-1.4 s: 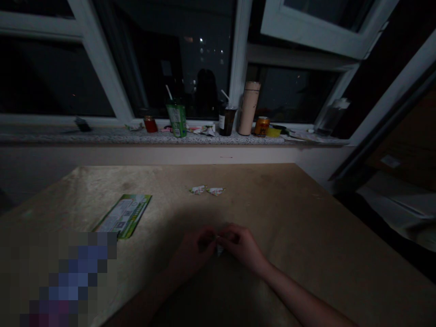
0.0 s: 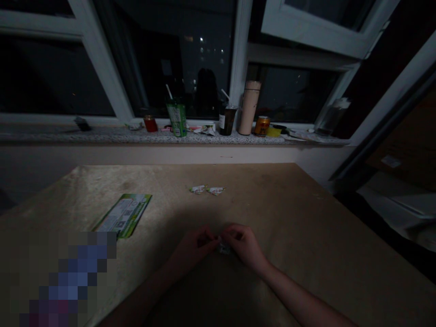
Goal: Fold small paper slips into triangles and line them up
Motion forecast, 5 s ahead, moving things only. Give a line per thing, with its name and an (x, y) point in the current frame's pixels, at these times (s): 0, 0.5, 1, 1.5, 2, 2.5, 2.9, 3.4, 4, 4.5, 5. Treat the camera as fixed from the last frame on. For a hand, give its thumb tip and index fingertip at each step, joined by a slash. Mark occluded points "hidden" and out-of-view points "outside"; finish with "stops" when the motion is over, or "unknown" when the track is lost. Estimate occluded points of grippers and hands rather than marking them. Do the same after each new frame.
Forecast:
small white and green paper slip: (223, 246) (220, 240) (216, 234) (216, 232) (213, 235) (217, 234) (220, 237) (220, 230) (222, 232) (222, 243) (219, 245)
left hand: (218, 241)/(214, 246) (216, 240)/(217, 238) (214, 238)/(218, 228) (214, 236)/(220, 233) (210, 235)/(217, 238) (216, 233)/(220, 237) (212, 231)/(215, 247) (216, 234)/(219, 236) (217, 233)/(220, 240) (218, 238)/(219, 232) (217, 237)/(220, 239)
right hand: (221, 234)/(220, 241) (224, 233)/(222, 235) (227, 244)/(219, 231) (215, 243)/(215, 228) (218, 242)/(211, 230) (222, 238)/(216, 231) (216, 244)/(216, 237) (218, 234)/(221, 240) (217, 239)/(224, 242) (219, 233)/(221, 237) (215, 236)/(216, 238)

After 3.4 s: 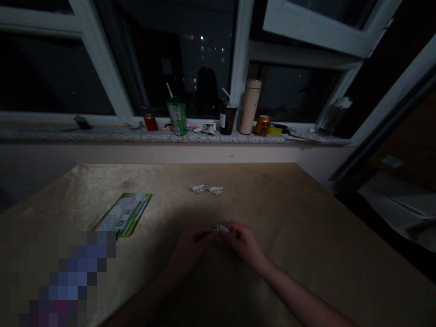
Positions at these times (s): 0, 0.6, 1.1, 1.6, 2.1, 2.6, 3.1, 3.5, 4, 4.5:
small white and green paper slip: (221, 230) (222, 231) (222, 242) (219, 245) (219, 248) (219, 250) (218, 249) (219, 245) (221, 241) (223, 239)
left hand: (216, 234)/(219, 236) (217, 233)/(220, 239) (218, 237)/(219, 231) (217, 236)/(220, 239) (218, 236)/(219, 241) (218, 237)/(220, 242) (218, 235)/(217, 241) (216, 232)/(216, 236) (227, 253)/(228, 232) (224, 249)/(220, 238)
right hand: (219, 234)/(221, 239) (218, 239)/(224, 241) (219, 232)/(221, 237) (215, 235)/(217, 238) (216, 235)/(217, 237) (216, 235)/(222, 237) (217, 234)/(223, 236) (221, 231)/(225, 234) (223, 229)/(226, 233) (226, 228)/(229, 233)

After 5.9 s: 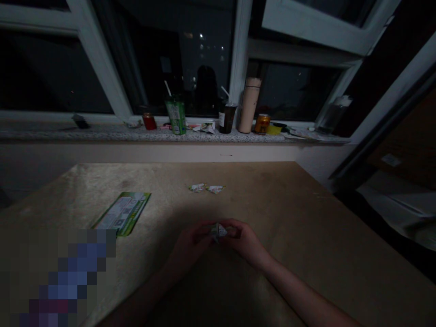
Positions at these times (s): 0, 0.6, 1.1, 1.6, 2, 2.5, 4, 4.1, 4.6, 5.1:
small white and green paper slip: (218, 232) (219, 241) (217, 246) (216, 243) (218, 237) (217, 231) (221, 249) (221, 248) (219, 240) (218, 244)
left hand: (213, 239)/(218, 224) (215, 237)/(218, 238) (214, 238)/(221, 237) (209, 238)/(214, 242) (213, 238)/(215, 242) (219, 242)/(216, 237) (216, 255)/(221, 247) (214, 252)/(220, 243) (212, 244)/(221, 235) (213, 249)/(218, 240)
right hand: (218, 241)/(217, 226) (219, 233)/(216, 238) (219, 238)/(212, 241) (221, 236)/(216, 236) (225, 237)/(217, 233) (226, 232)/(221, 233) (227, 248)/(225, 245) (228, 245)/(226, 246) (224, 233)/(222, 231) (223, 237)/(223, 236)

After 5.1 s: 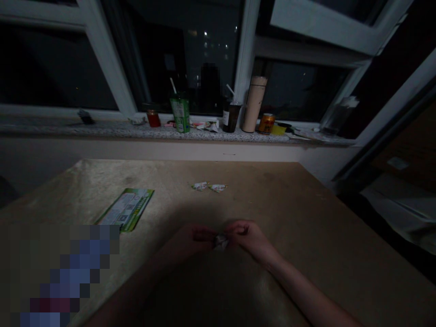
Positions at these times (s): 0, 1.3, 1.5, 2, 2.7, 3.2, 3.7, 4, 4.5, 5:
left hand: (215, 247)/(220, 238) (218, 246)/(223, 243) (216, 242)/(222, 238) (217, 244)/(223, 239) (214, 245)/(219, 247) (215, 240)/(219, 247) (212, 245)/(216, 249) (214, 244)/(220, 248) (216, 248)/(223, 243) (213, 243)/(221, 233)
right hand: (225, 236)/(225, 235) (224, 248)/(222, 239) (223, 242)/(221, 243) (227, 245)/(222, 243) (226, 247)/(226, 251) (224, 245)/(221, 249) (224, 248)/(219, 252) (225, 243)/(219, 239) (224, 248)/(219, 237) (221, 236)/(220, 229)

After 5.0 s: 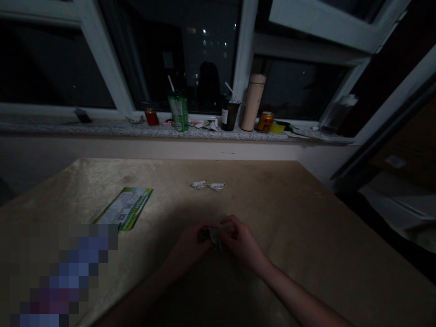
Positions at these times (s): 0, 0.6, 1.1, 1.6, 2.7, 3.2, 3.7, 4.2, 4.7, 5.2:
small white and green paper slip: (215, 238) (212, 228) (218, 227) (216, 226) (221, 227) (216, 225) (216, 225) (217, 227) stops
left hand: (212, 242)/(219, 231) (215, 235)/(217, 223) (213, 228)/(220, 222) (213, 225)/(219, 224) (215, 225)/(218, 228) (214, 230)/(216, 226) (215, 228)/(216, 230) (220, 231)/(219, 240) (221, 236)/(216, 249) (221, 235)/(217, 246)
right hand: (220, 235)/(219, 227) (220, 231)/(219, 238) (222, 226)/(222, 228) (224, 222)/(225, 228) (228, 216)/(224, 231) (220, 232)/(218, 233) (220, 229)/(218, 235) (220, 230)/(220, 237) (219, 234)/(216, 250) (220, 230)/(218, 244)

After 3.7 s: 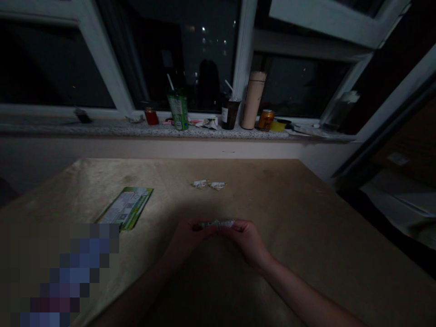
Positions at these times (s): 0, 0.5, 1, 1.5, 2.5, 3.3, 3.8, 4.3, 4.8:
left hand: (216, 227)/(217, 229) (221, 230)/(220, 239) (222, 235)/(218, 248) (222, 234)/(218, 244) (218, 227)/(219, 241) (211, 222)/(216, 226) (209, 221)/(213, 213) (213, 227)/(219, 220) (212, 220)/(219, 223)
right hand: (221, 228)/(219, 234) (221, 229)/(222, 236) (220, 233)/(218, 249) (221, 230)/(219, 243) (228, 220)/(233, 240) (222, 224)/(212, 220) (228, 219)/(218, 213) (224, 222)/(213, 218) (226, 218)/(214, 226)

